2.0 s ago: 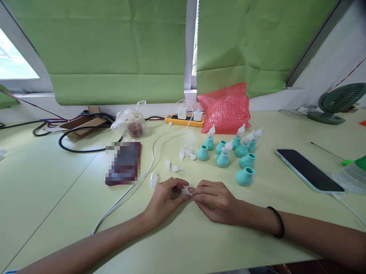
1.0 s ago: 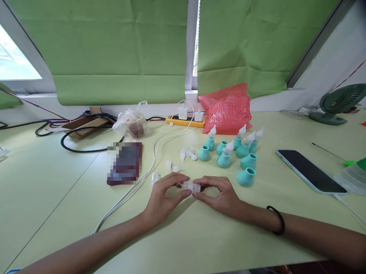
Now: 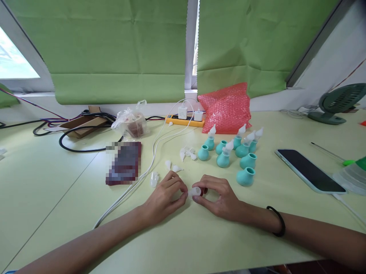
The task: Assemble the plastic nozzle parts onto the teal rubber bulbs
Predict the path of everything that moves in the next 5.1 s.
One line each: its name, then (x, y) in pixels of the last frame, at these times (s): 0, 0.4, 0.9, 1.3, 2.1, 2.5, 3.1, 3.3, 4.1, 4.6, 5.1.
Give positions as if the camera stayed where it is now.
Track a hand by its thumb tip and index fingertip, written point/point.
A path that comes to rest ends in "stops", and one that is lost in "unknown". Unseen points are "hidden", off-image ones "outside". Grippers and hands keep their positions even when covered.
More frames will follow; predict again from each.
clear plastic connector tube: (194, 192) (195, 192) (194, 190) (194, 189) (195, 189) (195, 189) (195, 188) (194, 188) (195, 183) (192, 187) (191, 191)
left hand: (186, 193)/(188, 196) (185, 187)/(183, 190) (188, 190)/(188, 194) (187, 191)/(190, 189) (187, 191)/(193, 191) (187, 191)/(194, 190) (187, 192)/(196, 189) (186, 190)/(194, 187) (185, 217)/(188, 211) (185, 190)/(189, 190) (186, 189)/(185, 185)
right hand: (195, 197)/(193, 192) (195, 196)/(193, 192) (194, 194)/(193, 191) (194, 193)/(193, 190) (195, 192)/(193, 189) (195, 193)/(193, 189) (196, 191)/(194, 188) (197, 194)/(193, 185) (197, 188)/(196, 182) (195, 193)/(191, 186) (195, 196)/(190, 190)

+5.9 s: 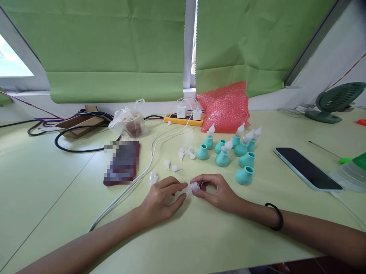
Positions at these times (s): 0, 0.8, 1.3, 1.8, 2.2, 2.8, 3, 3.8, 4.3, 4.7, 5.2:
clear plastic connector tube: (192, 188) (189, 190) (187, 192) (187, 193) (188, 189) (183, 183) (182, 183) (182, 179) (183, 183) (185, 185) (188, 197)
teal rubber bulb: (202, 152) (202, 152) (202, 152) (202, 152) (202, 152) (202, 152) (202, 150) (194, 177) (197, 180) (202, 187) (204, 195)
left hand: (184, 195)/(190, 188) (189, 197)/(188, 179) (190, 199)/(190, 191) (192, 202)/(190, 191) (190, 198)/(191, 184) (185, 190)/(184, 180) (186, 192)/(182, 182) (185, 187)/(185, 174) (185, 189)/(186, 179) (188, 190)/(190, 186) (187, 202)/(193, 191)
right hand: (193, 191)/(190, 186) (193, 197)/(188, 188) (192, 197)/(186, 190) (193, 198)/(186, 190) (193, 196)/(187, 187) (197, 181)/(193, 156) (197, 171)/(193, 152) (196, 183)/(189, 172) (194, 185)/(187, 171) (197, 188)/(193, 183) (200, 198)/(195, 195)

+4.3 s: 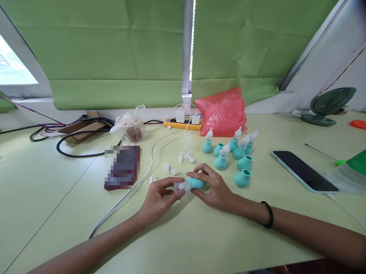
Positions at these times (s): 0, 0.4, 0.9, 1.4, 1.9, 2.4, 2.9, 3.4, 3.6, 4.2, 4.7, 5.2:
clear plastic connector tube: (182, 186) (184, 188) (187, 200) (192, 207) (193, 212) (193, 212) (192, 184) (188, 187) (188, 184) (188, 190) (189, 191) (190, 194)
teal rubber bulb: (196, 183) (201, 190) (203, 198) (204, 201) (204, 203) (204, 204) (204, 185) (203, 189) (202, 187) (200, 193) (203, 194) (204, 195)
white pointed nozzle tip: (174, 172) (174, 172) (174, 172) (174, 172) (174, 172) (174, 172) (176, 172) (173, 182) (176, 180) (178, 184) (179, 186) (180, 189)
left hand: (185, 191)/(185, 182) (187, 193)/(189, 189) (186, 204)/(192, 194) (188, 213)/(198, 201) (188, 216)/(196, 204) (188, 215)/(198, 203) (174, 185)/(182, 178) (175, 183)/(178, 181) (179, 182)/(178, 178) (180, 184)/(179, 181) (183, 190)/(180, 186) (184, 193)/(182, 188)
right hand: (193, 188)/(186, 175) (196, 191)/(192, 186) (199, 200)/(194, 197) (202, 221)/(199, 214) (203, 227)/(201, 222) (199, 227)/(197, 222) (190, 193)/(193, 187) (189, 196)/(190, 191) (189, 192)/(190, 191) (189, 197)/(193, 199) (190, 201)/(192, 201) (190, 204)/(192, 203)

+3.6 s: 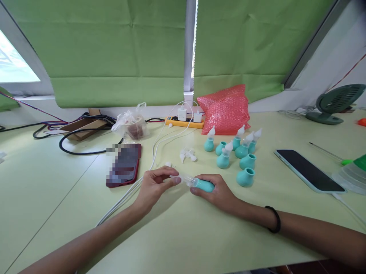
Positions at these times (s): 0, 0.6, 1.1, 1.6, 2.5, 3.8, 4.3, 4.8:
clear plastic connector tube: (190, 182) (190, 188) (191, 190) (192, 192) (193, 187) (213, 153) stops
teal rubber bulb: (205, 186) (203, 191) (205, 192) (207, 194) (211, 191) (211, 162) stops
white pointed nozzle tip: (178, 178) (180, 182) (181, 184) (182, 187) (184, 183) (214, 147) stops
clear plastic connector tube: (156, 179) (156, 179) (156, 179) (156, 179) (156, 179) hidden (157, 177) (185, 190)
left hand: (181, 180)/(180, 176) (182, 182)/(181, 179) (185, 188)/(182, 184) (186, 191)/(184, 187) (185, 186)/(191, 182) (169, 175)/(168, 161) (162, 183)/(163, 177) (182, 192)/(184, 191)
right hand: (191, 190)/(192, 189) (191, 195)/(195, 197) (192, 200)/(194, 199) (192, 202)/(194, 201) (194, 191)/(194, 192) (212, 154)/(208, 141) (214, 158)/(213, 158) (191, 196)/(186, 187)

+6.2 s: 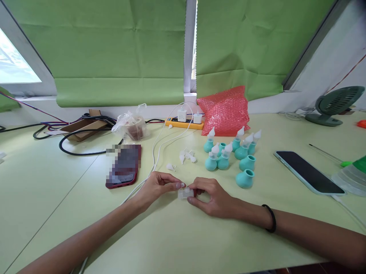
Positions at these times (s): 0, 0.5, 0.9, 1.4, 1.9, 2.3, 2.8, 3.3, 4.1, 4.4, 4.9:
left hand: (183, 186)/(185, 186) (185, 192)/(186, 191) (185, 193)/(188, 190) (186, 194)/(193, 193) (182, 194)/(194, 193) (182, 195)/(196, 191) (187, 195)/(189, 186) (190, 201)/(192, 195) (190, 205)/(191, 196) (190, 204)/(193, 195) (188, 203)/(190, 195)
right hand: (190, 199)/(188, 195) (189, 202)/(187, 196) (189, 200)/(186, 194) (189, 200)/(187, 193) (190, 199)/(188, 193) (190, 197)/(188, 191) (191, 196)/(185, 188) (192, 198)/(184, 191) stops

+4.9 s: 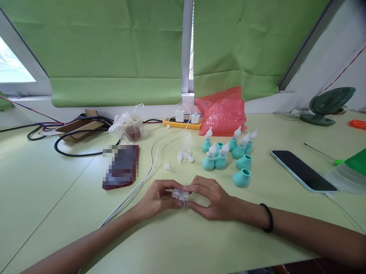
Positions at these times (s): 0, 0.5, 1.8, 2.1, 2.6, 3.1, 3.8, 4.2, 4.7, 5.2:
clear plastic connector tube: (181, 195) (180, 188) (186, 190) (188, 183) (179, 205) (190, 183) (188, 184) (187, 185) stops
teal rubber bulb: (241, 179) hidden (197, 193) (197, 193) (196, 201) (177, 191) (170, 189) (170, 191) (170, 193) (170, 195)
left hand: (185, 203)/(187, 195) (184, 192)/(186, 190) (181, 183)/(185, 199) (188, 200)/(193, 183) (188, 206)/(192, 206) (183, 194)/(180, 185) (187, 195)/(181, 190) (186, 194)/(182, 192) (183, 195)/(180, 190) (183, 197)/(182, 188)

